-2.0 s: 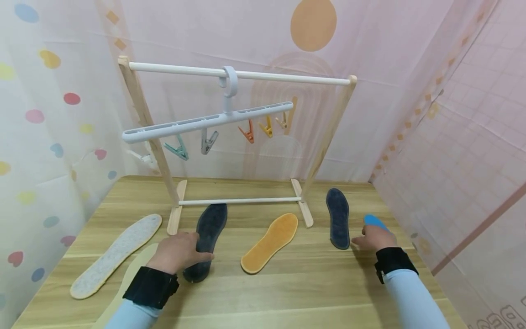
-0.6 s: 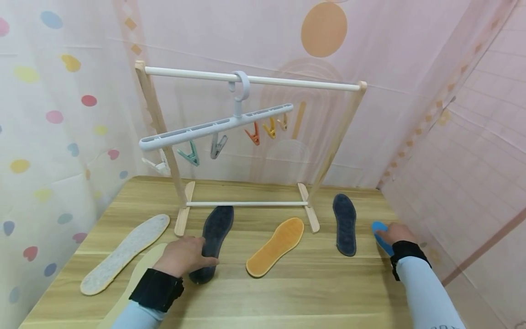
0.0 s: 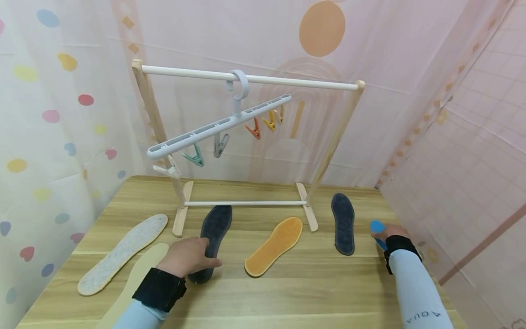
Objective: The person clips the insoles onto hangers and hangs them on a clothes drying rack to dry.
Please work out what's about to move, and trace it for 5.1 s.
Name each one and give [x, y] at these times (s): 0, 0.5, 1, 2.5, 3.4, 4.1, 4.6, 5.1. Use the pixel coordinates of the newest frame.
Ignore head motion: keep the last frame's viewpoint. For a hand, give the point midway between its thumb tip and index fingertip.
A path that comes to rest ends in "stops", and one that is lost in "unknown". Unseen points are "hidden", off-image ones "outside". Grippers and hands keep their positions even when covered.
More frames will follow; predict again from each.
blue insole: [381, 238] [383, 244] [382, 244] [387, 253] [382, 241] [358, 228] [336, 224] [310, 224]
left hand: [202, 255] [202, 255] [202, 256] [202, 255] [203, 255] [204, 254] [203, 252] [197, 243]
right hand: [368, 233] [369, 235] [369, 237] [375, 225] [366, 216] [347, 207] [328, 204] [306, 205]

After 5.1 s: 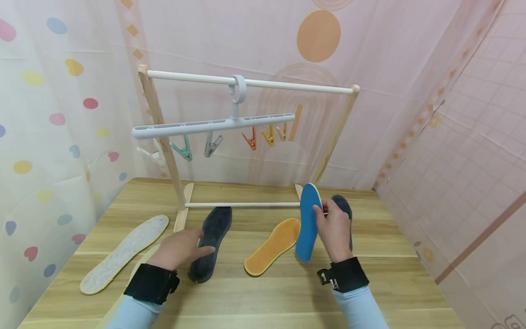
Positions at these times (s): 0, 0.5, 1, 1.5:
blue insole: [308, 223] [294, 227] [284, 227] [278, 227]
left hand: [198, 243] [189, 224] [171, 195] [153, 170]
right hand: [304, 205] [289, 209] [276, 210] [270, 209]

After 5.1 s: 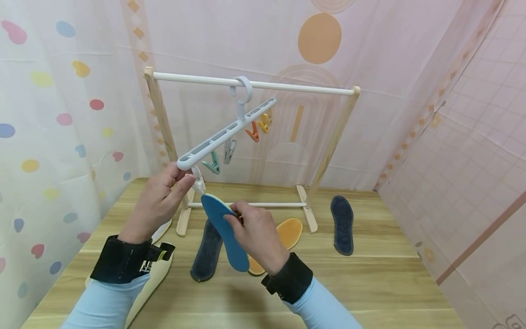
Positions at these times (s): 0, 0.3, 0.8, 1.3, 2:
blue insole: [226, 232] [223, 233] [218, 229] [215, 229] [201, 224]
right hand: [215, 213] [212, 214] [207, 210] [203, 209] [205, 213]

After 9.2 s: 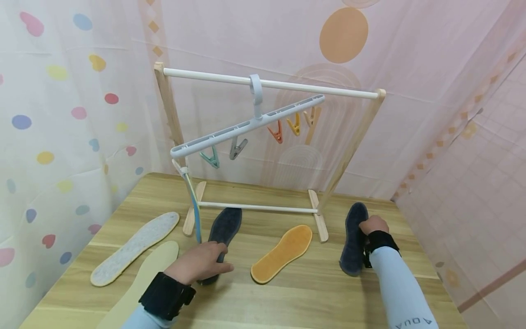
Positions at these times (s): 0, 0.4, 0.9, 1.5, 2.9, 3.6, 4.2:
dark navy insole: [355, 239] [355, 238] [356, 230] [352, 224] [302, 225] [288, 226] [282, 222]
left hand: [218, 259] [218, 259] [219, 257] [218, 251] [220, 225] [216, 207] [212, 186]
right hand: [351, 228] [352, 223] [353, 214] [349, 208] [300, 214] [283, 216] [274, 214]

